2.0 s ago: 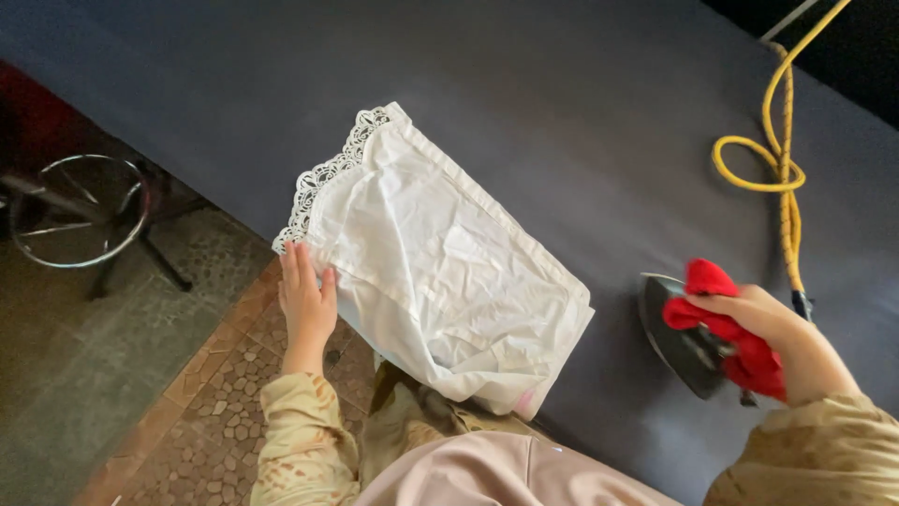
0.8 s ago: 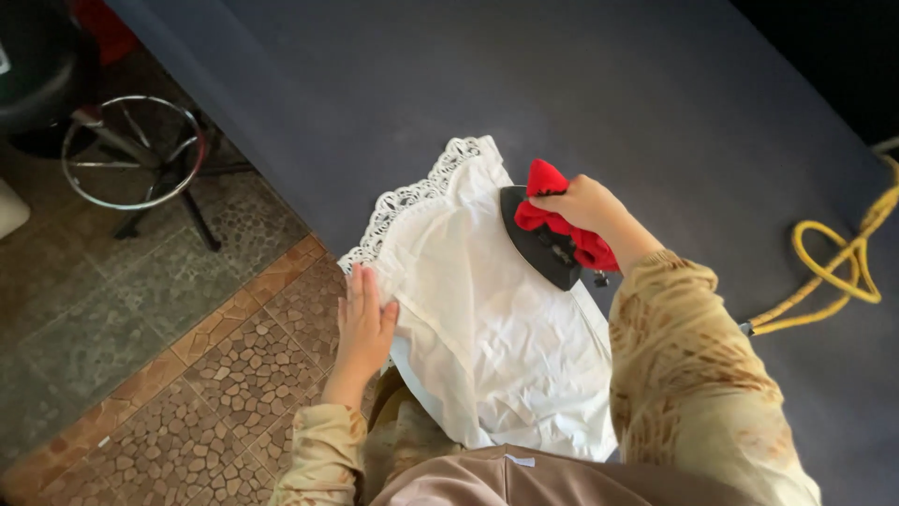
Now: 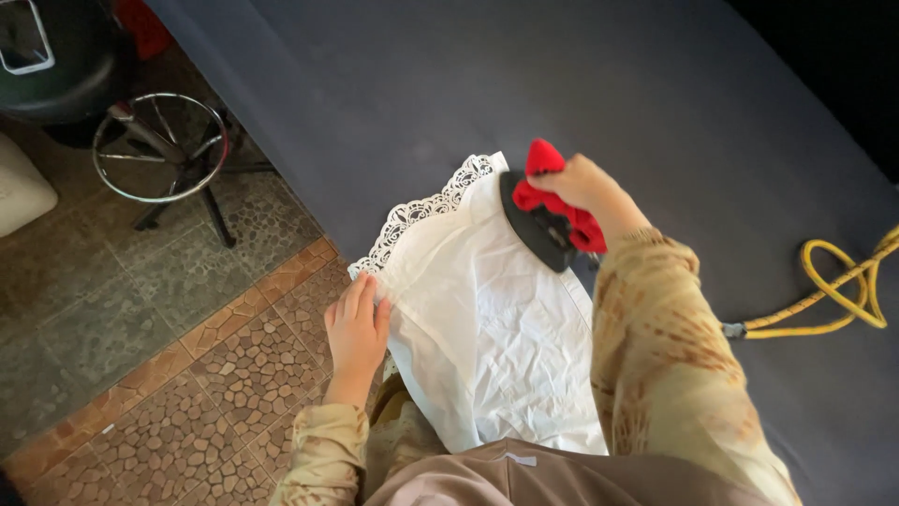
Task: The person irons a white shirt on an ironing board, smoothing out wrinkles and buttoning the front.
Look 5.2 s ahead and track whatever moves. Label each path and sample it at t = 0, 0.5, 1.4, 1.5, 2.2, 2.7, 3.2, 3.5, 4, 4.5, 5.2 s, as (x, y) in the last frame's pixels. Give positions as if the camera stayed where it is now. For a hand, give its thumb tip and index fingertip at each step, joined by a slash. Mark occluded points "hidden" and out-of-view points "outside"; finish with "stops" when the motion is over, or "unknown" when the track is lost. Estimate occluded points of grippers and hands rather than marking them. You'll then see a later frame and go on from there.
white shirt with lace hem: (482, 309) (482, 309) (482, 309) (482, 309) (485, 294) (431, 416) outside (134, 498) outside outside outside
black iron with red cloth-wrapped handle: (548, 214) (538, 205) (656, 408) (675, 415) (749, 451) stops
left hand: (387, 302)/(373, 281) (390, 300)/(376, 284) (385, 299)/(376, 285) (386, 298)/(377, 282) (635, 449)/(626, 456) outside outside outside outside outside outside
right hand: (531, 189)/(553, 194) (510, 176)/(541, 189) (650, 405)/(673, 414) (677, 413)/(689, 420) outside outside outside outside/(114, 486) outside outside outside

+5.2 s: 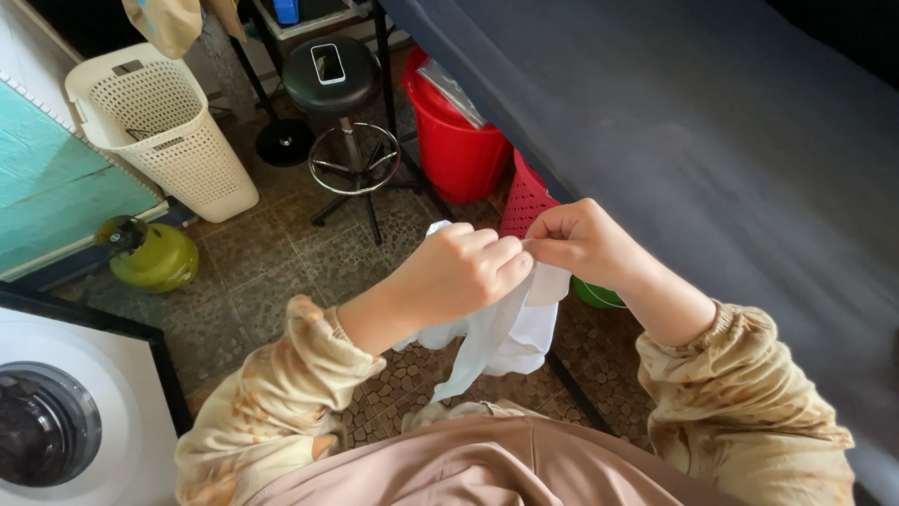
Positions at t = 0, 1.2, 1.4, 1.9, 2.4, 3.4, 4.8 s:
white shirt with lace hem: (503, 326) (505, 340) (505, 337) (511, 342) (554, 296) (416, 242) (656, 269)
left hand: (511, 254)/(506, 269) (539, 287)/(533, 286) (538, 283)/(528, 288) (544, 293)/(542, 266) (488, 224)/(491, 229) (355, 84)/(367, 76) (550, 105)/(544, 110)
right hand: (530, 247)/(529, 257) (554, 284)/(544, 288) (553, 286)/(546, 287) (554, 273)/(558, 280) (666, 265)/(661, 272) (497, 306)/(499, 292) outside

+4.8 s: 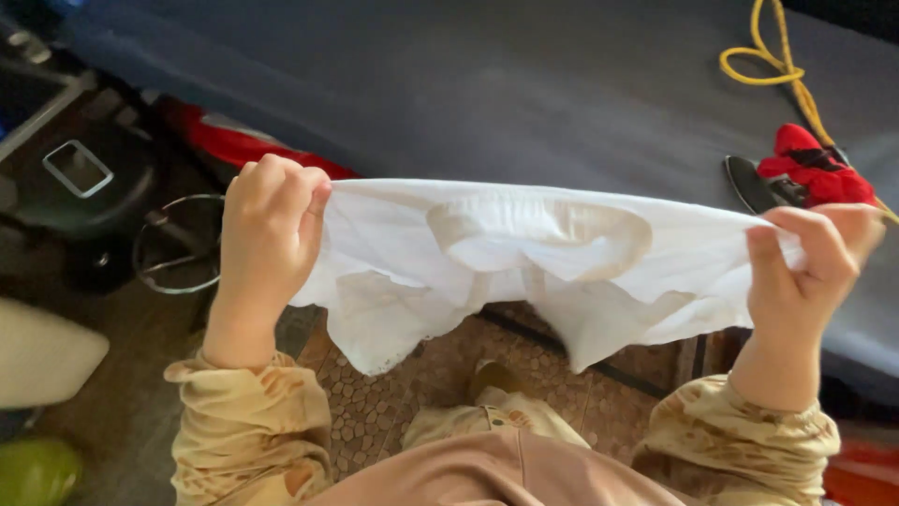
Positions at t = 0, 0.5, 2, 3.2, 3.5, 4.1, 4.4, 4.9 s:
white shirt with lace hem: (527, 274) (556, 157) (532, 179) (534, 177) (537, 181) (529, 189) stops
left hand: (321, 188)/(321, 189) (477, 10)/outside (519, 94)/(514, 84) (523, 171)/(518, 172) (532, 160)/(529, 166) (524, 171)/(527, 176) (529, 175)/(529, 170) (531, 180)/(527, 175)
right hand: (754, 227)/(766, 217) (687, 95)/(701, 76) (575, 100)/(565, 86) (540, 176)/(543, 182) (539, 171)/(542, 177) (533, 179)/(531, 182) (531, 186)/(530, 188) (529, 186)/(532, 190)

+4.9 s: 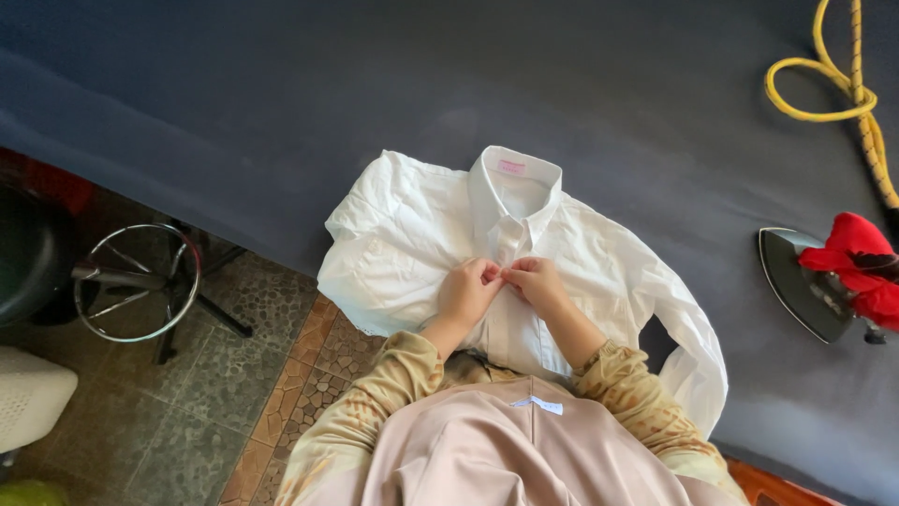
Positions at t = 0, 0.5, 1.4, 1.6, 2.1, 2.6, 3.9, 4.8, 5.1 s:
white shirt with lace hem: (503, 291) (506, 288) (498, 305) (475, 365) outside (472, 353) (506, 218) stops
left hand: (501, 282)/(496, 275) (497, 269)/(498, 267) (340, 155)/(337, 154) (214, 205)/(213, 208) outside (97, 82)/outside (500, 204)/(499, 213) (509, 214)/(509, 216) (499, 215)/(498, 213)
right hand: (502, 274)/(506, 279) (504, 273)/(508, 280) (750, 292)/(745, 282) (825, 374)/(833, 369) outside outside (512, 216)/(515, 223) stops

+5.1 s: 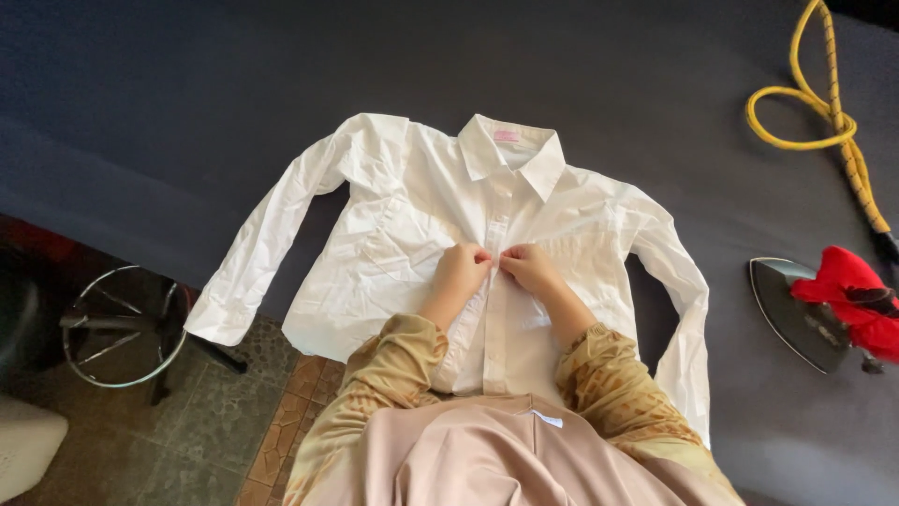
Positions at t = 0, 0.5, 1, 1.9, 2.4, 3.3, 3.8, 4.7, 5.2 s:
white shirt with lace hem: (496, 264) (497, 261) (500, 262) (490, 276) (489, 280) (490, 276) (492, 275) (479, 299) (470, 303)
left hand: (487, 262)/(486, 259) (493, 265)/(489, 266) (496, 269)/(493, 263) (476, 318)/(469, 316) (482, 311)/(484, 309) (489, 325)/(481, 321) (485, 322)/(482, 320) (463, 374)/(458, 374) (458, 381)/(457, 374)
right hand: (498, 261)/(500, 268) (498, 263)/(501, 269) (500, 261)/(505, 270) (496, 313)/(501, 312) (491, 316)/(494, 316) (495, 319)/(493, 323) (497, 307)/(500, 318) (477, 379)/(485, 383) (467, 384)/(464, 387)

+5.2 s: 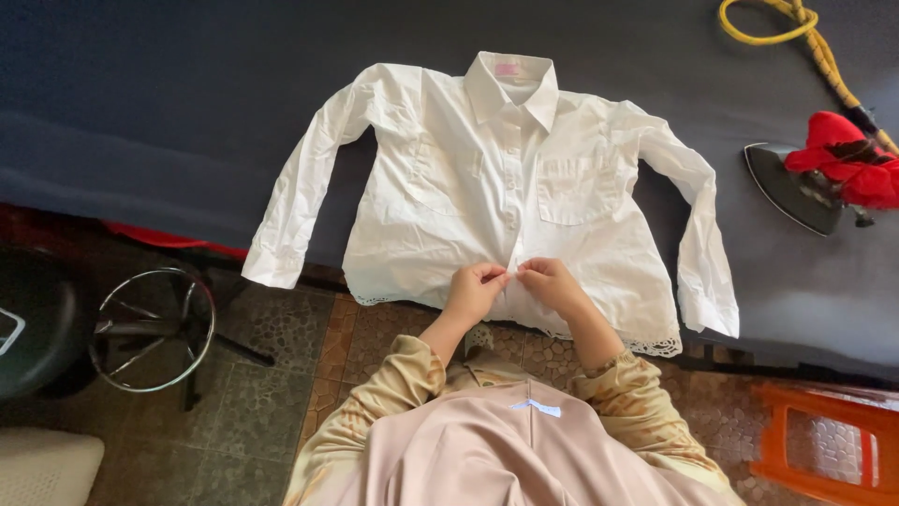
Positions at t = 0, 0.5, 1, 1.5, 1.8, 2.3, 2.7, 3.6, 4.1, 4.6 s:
white shirt with lace hem: (510, 202) (510, 196) (510, 196) (511, 197) (511, 200) (514, 204) (513, 208) (505, 224) (500, 228) (496, 219)
left hand: (510, 276)/(508, 272) (509, 277)/(509, 274) (515, 283)/(509, 280) (515, 284)/(510, 275) (515, 283)/(512, 279) (511, 283)/(504, 291) (502, 305)/(501, 293) (487, 338)/(485, 338) (485, 341)/(487, 343) (490, 336)/(486, 334)
right hand: (519, 276)/(516, 281) (519, 275)/(515, 280) (516, 280)/(519, 286) (515, 277)/(518, 283) (520, 276)/(519, 282) (520, 277)/(523, 286) (529, 334)/(526, 320) (501, 327)/(505, 329) (493, 341)/(491, 341) (489, 338)/(489, 335)

